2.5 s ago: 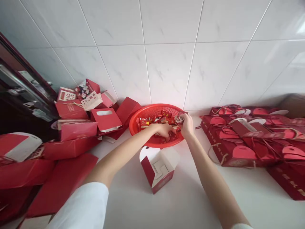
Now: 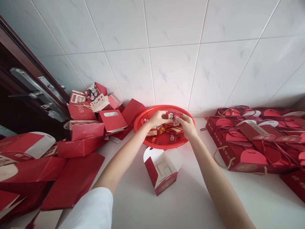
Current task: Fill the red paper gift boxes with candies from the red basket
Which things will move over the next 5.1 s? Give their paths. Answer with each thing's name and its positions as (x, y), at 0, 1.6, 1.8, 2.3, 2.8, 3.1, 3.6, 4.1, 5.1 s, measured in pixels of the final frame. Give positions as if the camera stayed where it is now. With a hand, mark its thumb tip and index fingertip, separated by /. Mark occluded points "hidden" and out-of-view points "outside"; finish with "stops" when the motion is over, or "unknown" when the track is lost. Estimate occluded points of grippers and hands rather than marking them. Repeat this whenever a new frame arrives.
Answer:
handful of wrapped candies: (175, 120) (179, 121) (180, 120) (178, 118) (189, 118) (189, 118) (188, 118) (186, 117) (185, 117)
left hand: (177, 122)/(171, 120) (161, 128)/(164, 131) (160, 124)/(164, 125) (175, 115)/(174, 113) (183, 134)/(176, 134) (165, 135)/(164, 131) unknown
right hand: (175, 116)/(174, 116) (176, 115)/(177, 118) (177, 114)/(177, 117) (176, 115)/(177, 115) (190, 112)/(192, 115) (189, 112)/(190, 115) (187, 113)/(189, 114) (185, 112)/(187, 114) (182, 113)/(187, 115)

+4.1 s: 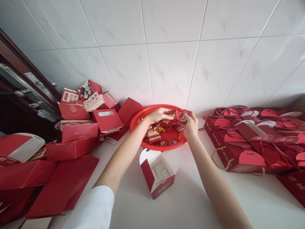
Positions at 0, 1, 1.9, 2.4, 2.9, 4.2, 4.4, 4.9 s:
handful of wrapped candies: (184, 117) (184, 117) (187, 117) (189, 117) (187, 116) (178, 115) (172, 126) (153, 149)
left hand: (175, 120)/(175, 119) (170, 136)/(168, 132) (166, 125)/(172, 119) (164, 118)/(163, 119) (160, 123)/(161, 122) (172, 116)/(169, 118) (164, 133)/(165, 130) (152, 160)/(151, 153)
right hand: (183, 112)/(186, 114) (180, 113)/(185, 116) (188, 111)/(188, 112) (191, 112)/(189, 111) (189, 111)/(188, 112) (180, 110)/(180, 111) (174, 122)/(176, 121) (152, 160)/(158, 163)

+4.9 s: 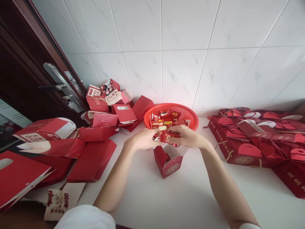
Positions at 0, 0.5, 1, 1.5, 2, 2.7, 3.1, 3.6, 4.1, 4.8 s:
small red gift box with white interior: (168, 162) (168, 163) (168, 159) (171, 156) (181, 156) (186, 163) (186, 162) (189, 162) (245, 187) outside
handful of wrapped candies: (165, 135) (168, 150) (167, 160) (170, 159) (170, 159) hidden hidden hidden hidden hidden
left hand: (164, 144)/(162, 140) (154, 153)/(163, 145) (156, 150)/(167, 143) (160, 149)/(169, 140) (182, 142)/(180, 145) (183, 145)/(183, 151) (186, 158)/(184, 150) (186, 154)/(188, 153) (191, 166)/(196, 164) (189, 163)/(191, 167)
right hand: (166, 140)/(170, 143) (163, 155)/(173, 148) (169, 153)/(164, 153) (181, 142)/(177, 141) (188, 170)/(192, 171) (195, 161)/(194, 160) (195, 158)/(194, 154) (180, 169)/(185, 154) (234, 182)/(240, 171) unknown

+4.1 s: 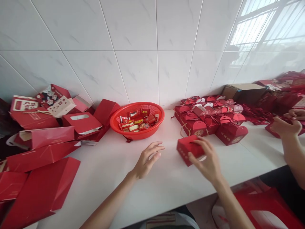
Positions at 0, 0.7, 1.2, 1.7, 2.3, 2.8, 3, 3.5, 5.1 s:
small red gift box with white interior: (190, 149) (224, 140) (244, 134) hidden hidden hidden hidden hidden hidden
red gift bag with handle slot: (43, 191) (43, 191) (43, 191) (43, 191) (43, 191) (43, 191) (43, 191) (43, 191) (85, 176)
cream printed paper gift box: outside outside outside outside outside outside outside (142, 149) hidden
left hand: (159, 152)/(165, 149) (159, 150)/(162, 153) (155, 147)/(157, 150) (92, 133)/(93, 131) unknown

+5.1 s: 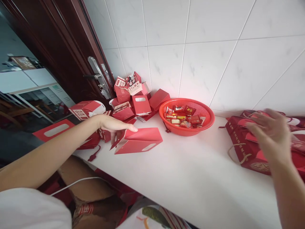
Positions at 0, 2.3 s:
red gift bag with handle slot: (138, 141) (190, 144)
right hand: (241, 122)/(259, 108) (212, 136)/(215, 123)

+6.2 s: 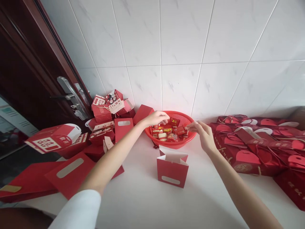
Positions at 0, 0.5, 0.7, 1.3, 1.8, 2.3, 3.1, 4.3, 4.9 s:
red plastic basket: (171, 129) (171, 129) (171, 129) (171, 129) (171, 129) (171, 127) (178, 122) (178, 115) (180, 114)
few red wrapped candies: hidden (181, 129) (181, 127) (179, 120) (185, 120) (186, 123) (191, 123) (191, 125) (193, 125)
left hand: (170, 120)/(170, 123) (174, 141)/(175, 132) (171, 137)/(171, 129) (178, 127)/(179, 116) (174, 127)/(176, 125) (166, 123)/(167, 121) (157, 107)/(158, 104) (157, 103)/(161, 102) (161, 110)/(165, 109)
right hand: (193, 121)/(189, 129) (183, 121)/(183, 121) (183, 121)/(183, 120) (180, 121)/(183, 121) (186, 116)/(186, 118) (188, 119)/(189, 121) (192, 121)/(195, 127) (194, 121)/(195, 125) (196, 122)/(197, 126)

